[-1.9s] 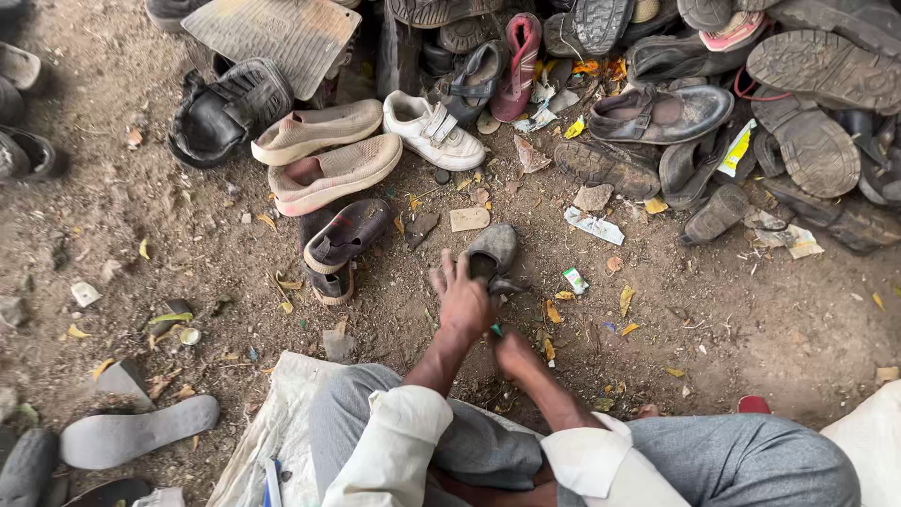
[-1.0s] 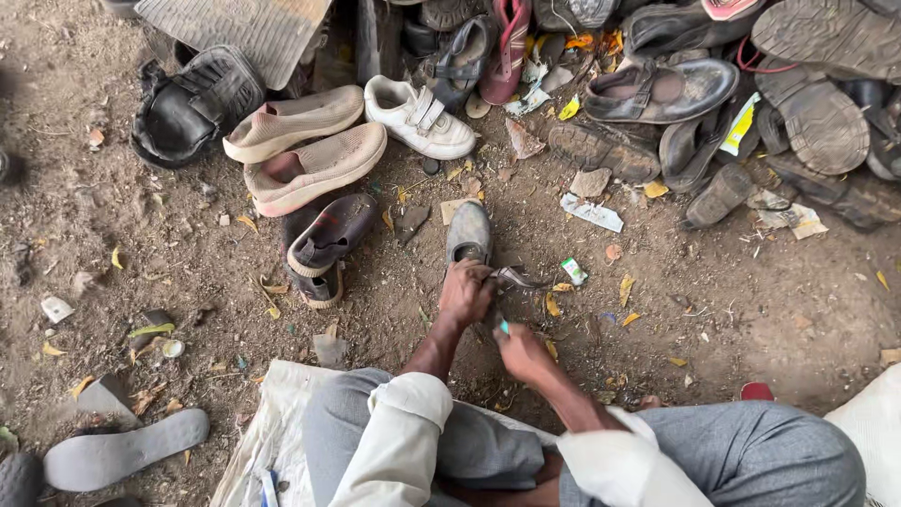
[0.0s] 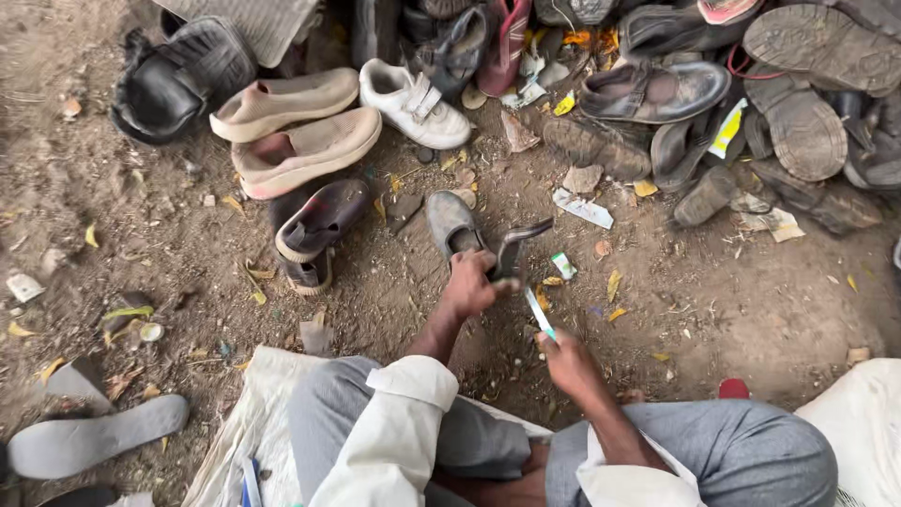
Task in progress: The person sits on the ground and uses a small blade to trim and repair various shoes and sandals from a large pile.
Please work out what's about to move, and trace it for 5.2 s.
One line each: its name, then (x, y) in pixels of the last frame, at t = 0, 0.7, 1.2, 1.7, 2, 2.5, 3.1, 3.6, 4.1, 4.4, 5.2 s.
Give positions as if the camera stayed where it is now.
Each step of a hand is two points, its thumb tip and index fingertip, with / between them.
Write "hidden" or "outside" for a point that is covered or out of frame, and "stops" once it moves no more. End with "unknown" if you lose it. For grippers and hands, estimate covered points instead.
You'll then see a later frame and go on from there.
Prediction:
dusty grey-black strap shoe: (459, 235) (466, 229) (465, 232) (459, 226) (451, 222) (453, 237) (434, 308) (433, 313) (437, 312) (474, 324) (474, 324)
knife with teal handle: (542, 318) (507, 321) (502, 323) (501, 319) (498, 299) (500, 313) (509, 307) (502, 308) (583, 320) (538, 316) (524, 305)
dark brown insole: hidden hidden hidden hidden hidden hidden hidden hidden hidden (432, 282) (188, 260)
left hand: (515, 282)/(500, 272) (514, 272)/(501, 246) (510, 269)/(493, 236) (507, 256)/(499, 237) (505, 250)/(500, 250) (500, 282)/(494, 265) (471, 278)/(468, 272) (464, 293)/(456, 278) (459, 279)/(456, 271) (408, 245)/(413, 249) (275, 196)/(275, 190)
right hand: (540, 339)/(542, 350) (501, 333)/(504, 343) (500, 335)/(498, 335) (498, 335)/(501, 343) (492, 311)/(495, 323) (495, 323)/(497, 339) (508, 315)/(515, 327) (499, 319)/(502, 331) (588, 348)/(595, 353) (548, 338)/(561, 343) (541, 327)/(545, 327)

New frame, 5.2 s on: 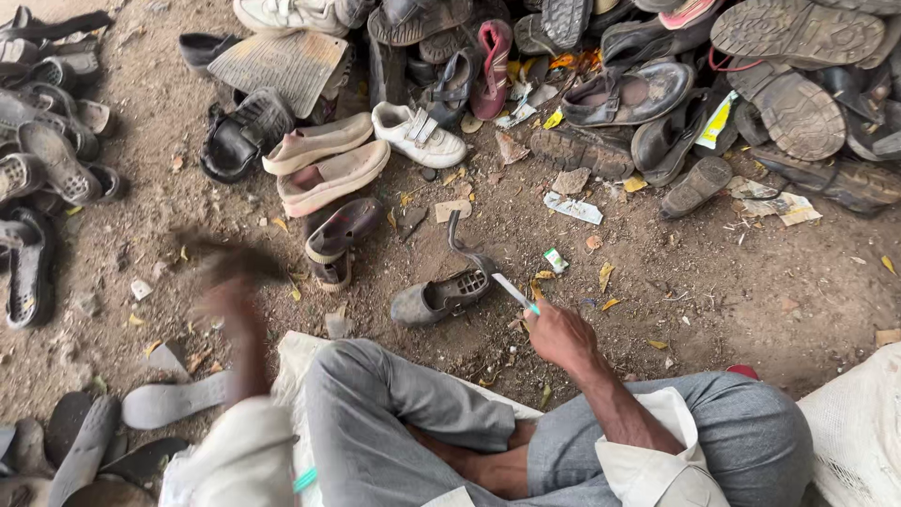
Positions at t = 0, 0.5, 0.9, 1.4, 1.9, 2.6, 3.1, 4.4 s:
knife with teal handle: (518, 296) (524, 302) (515, 298) (512, 296) (507, 295) (505, 325) (500, 326) (486, 319)
dark brown insole: (232, 258) (43, 441) stops
left hand: (295, 207)/(297, 204) (487, 308)/(457, 294) (485, 290)/(480, 277) (494, 294)/(488, 277) (495, 286)/(492, 275) (496, 269)/(494, 262) (493, 267)/(491, 261) (453, 314)/(447, 290)
right hand: (533, 314)/(541, 317) (530, 315)/(540, 319) (525, 311)/(529, 323) (514, 304)/(519, 317) (508, 302)/(514, 318) (507, 344)/(512, 359) (503, 336)/(509, 351) (487, 327)/(497, 338)

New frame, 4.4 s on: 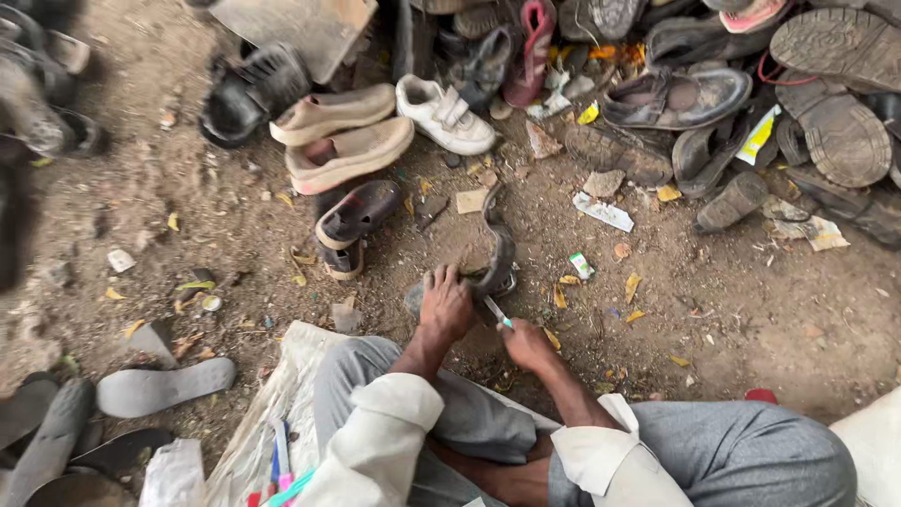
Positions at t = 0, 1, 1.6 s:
knife with teal handle: (500, 314) (492, 288) (492, 311)
left hand: (472, 309)/(466, 283) (482, 284)/(481, 277) (481, 279)/(478, 272)
right hand: (501, 323)/(510, 334) (489, 302)/(492, 317) (487, 323)/(491, 333)

